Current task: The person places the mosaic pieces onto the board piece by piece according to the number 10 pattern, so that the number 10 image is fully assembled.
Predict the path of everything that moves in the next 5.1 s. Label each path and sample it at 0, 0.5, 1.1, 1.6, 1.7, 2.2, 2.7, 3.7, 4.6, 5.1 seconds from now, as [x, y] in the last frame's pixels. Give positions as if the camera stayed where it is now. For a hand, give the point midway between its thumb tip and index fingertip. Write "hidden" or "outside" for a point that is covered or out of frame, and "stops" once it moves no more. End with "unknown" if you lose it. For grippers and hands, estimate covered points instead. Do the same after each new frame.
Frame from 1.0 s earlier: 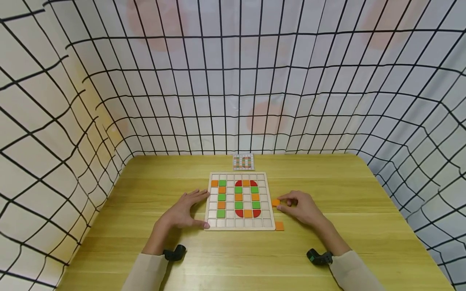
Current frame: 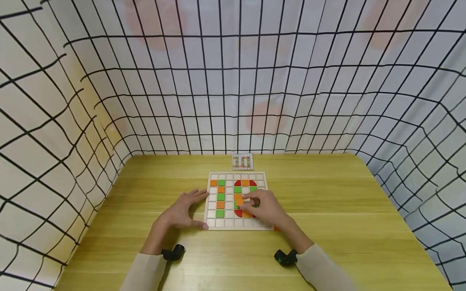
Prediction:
orange square mosaic tile: [240, 201] [215, 211] [211, 214] stops
orange square mosaic tile: [277, 229] [277, 229] [277, 229] [277, 229] [277, 229] hidden hidden [279, 224] [270, 208] [245, 207]
right hand: [244, 204] [219, 211] [216, 213] [218, 213] [221, 212] [245, 212] [270, 213] [282, 224] [274, 211] [249, 209]

